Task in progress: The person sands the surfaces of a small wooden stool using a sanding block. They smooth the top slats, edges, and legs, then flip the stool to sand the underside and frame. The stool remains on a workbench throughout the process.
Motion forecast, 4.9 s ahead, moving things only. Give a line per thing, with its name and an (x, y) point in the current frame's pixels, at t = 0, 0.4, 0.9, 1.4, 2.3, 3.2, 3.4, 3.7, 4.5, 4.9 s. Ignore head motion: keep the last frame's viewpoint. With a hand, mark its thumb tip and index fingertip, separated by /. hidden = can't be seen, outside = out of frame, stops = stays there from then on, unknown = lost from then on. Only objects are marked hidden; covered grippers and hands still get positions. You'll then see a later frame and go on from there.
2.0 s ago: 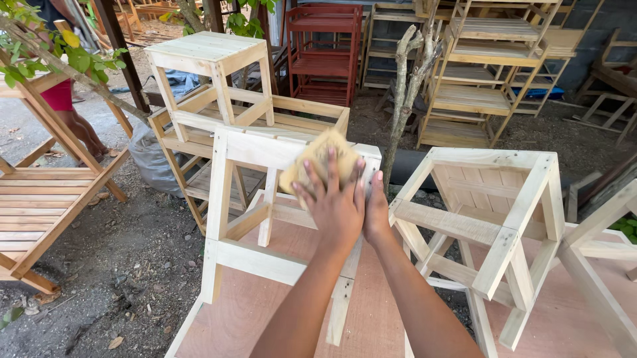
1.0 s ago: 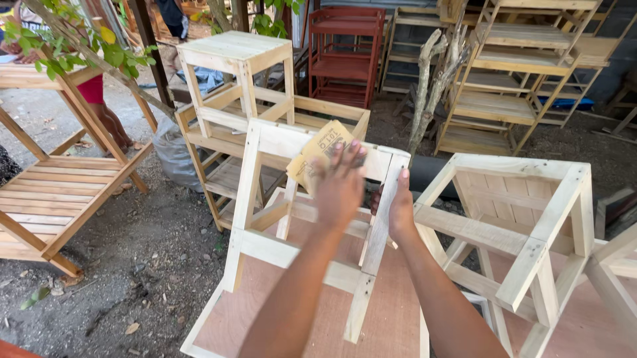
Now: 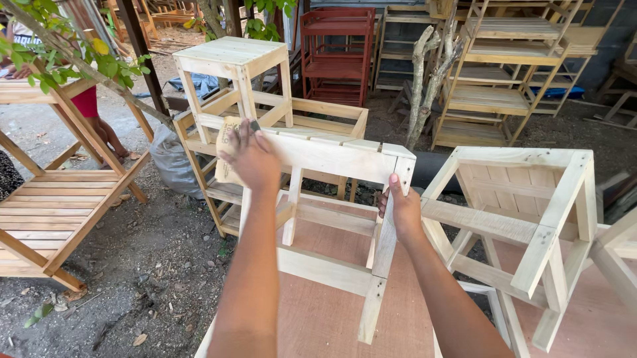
small pale wooden stool: (323, 211) (320, 212) (319, 213) (317, 211) (322, 205) (319, 206) (320, 206) (326, 206) (325, 197) (325, 197)
folded tan and black sandpaper: (237, 149) (226, 149) (280, 150) (296, 149) (339, 148) (390, 142) (393, 145) (248, 145) (281, 145) (304, 141)
left hand: (272, 129)/(264, 114) (263, 133)/(260, 123) (314, 142)/(310, 118) (341, 148)/(334, 138) (371, 157)/(370, 138) (419, 175)/(428, 154) (405, 185)/(417, 168) (283, 135)/(279, 121) (320, 156)/(317, 135) (333, 158)/(335, 139)
right hand: (397, 173)/(390, 195) (403, 176)/(390, 198) (414, 174)/(388, 197) (416, 169)/(388, 187) (415, 165)/(385, 189) (416, 174)/(390, 168) (414, 177)/(392, 169) (402, 166)/(388, 185) (399, 161)/(390, 181) (398, 161)/(390, 181)

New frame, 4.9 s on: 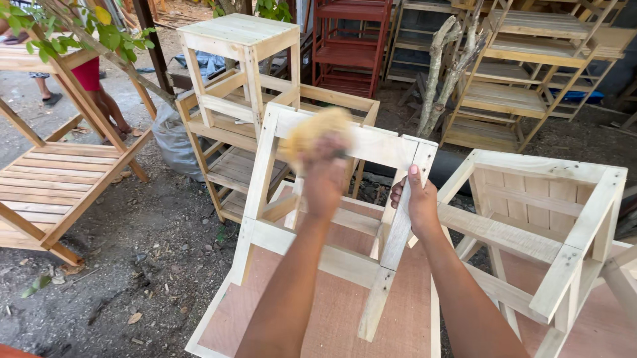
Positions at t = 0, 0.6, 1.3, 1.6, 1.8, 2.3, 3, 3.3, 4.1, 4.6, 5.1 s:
small pale wooden stool: (333, 197) (333, 202) (329, 204) (329, 203) (329, 204) (325, 207) (325, 205) (322, 206) (327, 206) (325, 208) (322, 213)
folded tan and black sandpaper: (317, 137) (291, 143) (378, 156) (346, 150) (370, 146) (335, 146) (359, 156) (249, 131) (214, 184) (306, 246) (266, 233)
left hand: (347, 158)/(351, 137) (320, 153)/(308, 131) (388, 188)/(396, 171) (372, 169)/(368, 144) (384, 181)/(383, 167) (351, 171)/(354, 151) (377, 164)/(372, 141) (278, 122)/(266, 100) (225, 196)/(212, 173) (324, 254)/(322, 258) (297, 242)/(295, 251)
right hand: (417, 165)/(405, 186) (412, 171)/(404, 190) (431, 173)/(401, 188) (429, 172)/(400, 185) (426, 173)/(398, 182) (424, 177)/(395, 195) (420, 174)/(395, 185) (419, 174)/(395, 192) (406, 200)/(393, 208) (406, 206)/(392, 218) (407, 205)/(391, 220)

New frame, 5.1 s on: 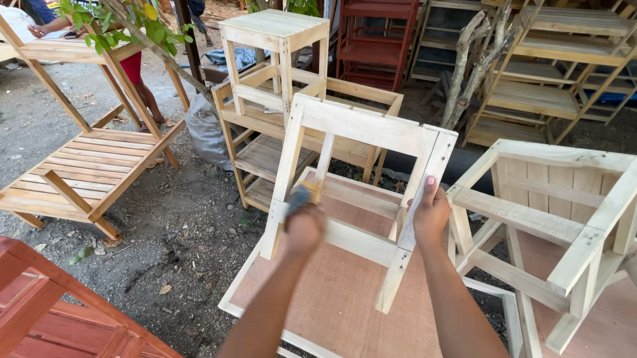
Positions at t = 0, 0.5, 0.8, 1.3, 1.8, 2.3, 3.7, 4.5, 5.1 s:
folded tan and black sandpaper: (303, 199) (282, 214) (380, 259) (343, 234) (252, 235) (267, 224) (377, 281) (383, 323) (374, 281)
left hand: (330, 207)/(328, 216) (312, 213)/(310, 192) (407, 283)/(416, 260) (364, 251)/(370, 227) (279, 233)/(273, 216) (270, 215)/(267, 203) (386, 265)/(396, 265) (386, 284)/(398, 292) (384, 273)/(392, 293)
right hand: (433, 176)/(417, 192) (435, 176)/(418, 186) (433, 177)/(419, 188) (431, 176)/(419, 187) (429, 173)/(420, 187) (429, 175)/(421, 185) (407, 220)/(395, 229) (403, 231)/(401, 234) (402, 226)/(398, 226)

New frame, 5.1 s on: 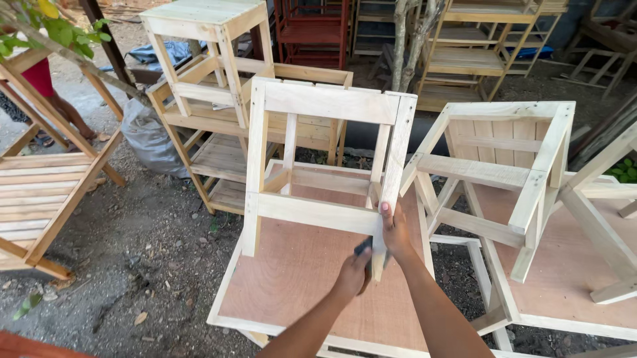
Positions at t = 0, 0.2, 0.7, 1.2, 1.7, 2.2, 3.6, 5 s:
folded tan and black sandpaper: (365, 254) (369, 272) (363, 256) (369, 283) (365, 262) (368, 257) (367, 249) (367, 276)
left hand: (373, 244)/(383, 261) (371, 246)/(384, 250) (371, 241)/(383, 256) (368, 247)/(382, 249) (370, 235)/(387, 242) (370, 232)/(389, 234) (370, 221)/(387, 223) (375, 246)/(375, 238)

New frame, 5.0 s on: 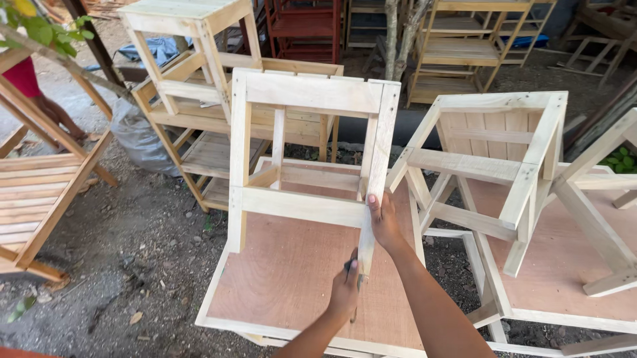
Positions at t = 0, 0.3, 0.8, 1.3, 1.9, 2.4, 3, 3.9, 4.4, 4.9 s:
small pale wooden stool: (307, 159) (309, 156) (309, 158) (310, 159) (312, 162) (316, 153) (317, 148) (309, 147) (311, 150) (311, 157)
folded tan and black sandpaper: (352, 276) (354, 265) (359, 244) (362, 243) (367, 259) (365, 261) (376, 221) (368, 206) (419, 218) (388, 251)
left hand: (359, 246)/(361, 237) (361, 243)/(359, 230) (365, 247)/(359, 232) (373, 253)/(356, 233) (375, 251)/(354, 234) (367, 251)/(356, 237) (385, 228)/(370, 215) (365, 174)/(353, 180) (363, 179)/(351, 186) (365, 190)/(350, 199)
right hand: (370, 190)/(366, 192) (370, 189)/(366, 190) (370, 190)/(369, 186) (371, 190)/(367, 187) (369, 193)/(367, 192) (370, 183)/(368, 191) (379, 174)/(373, 179) (405, 176)/(377, 179) (441, 206)/(439, 201) (369, 259)/(388, 231)

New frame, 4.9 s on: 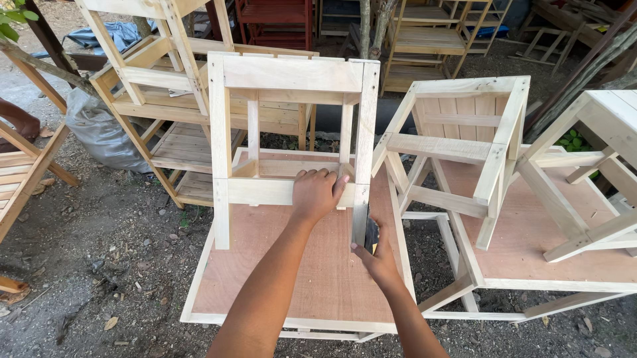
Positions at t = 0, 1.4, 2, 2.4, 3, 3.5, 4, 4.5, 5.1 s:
folded tan and black sandpaper: (371, 235) (360, 247) (345, 258) (350, 249) (354, 224) (352, 249) (361, 226) (363, 249) (370, 246)
right hand: (353, 243)/(370, 215) (355, 249)/(357, 227) (341, 252)/(374, 218) (342, 245)/(376, 209) (342, 232)/(374, 198) (343, 236)/(372, 201) (356, 216)/(379, 183) (360, 226)/(350, 234) (365, 231)/(354, 231)

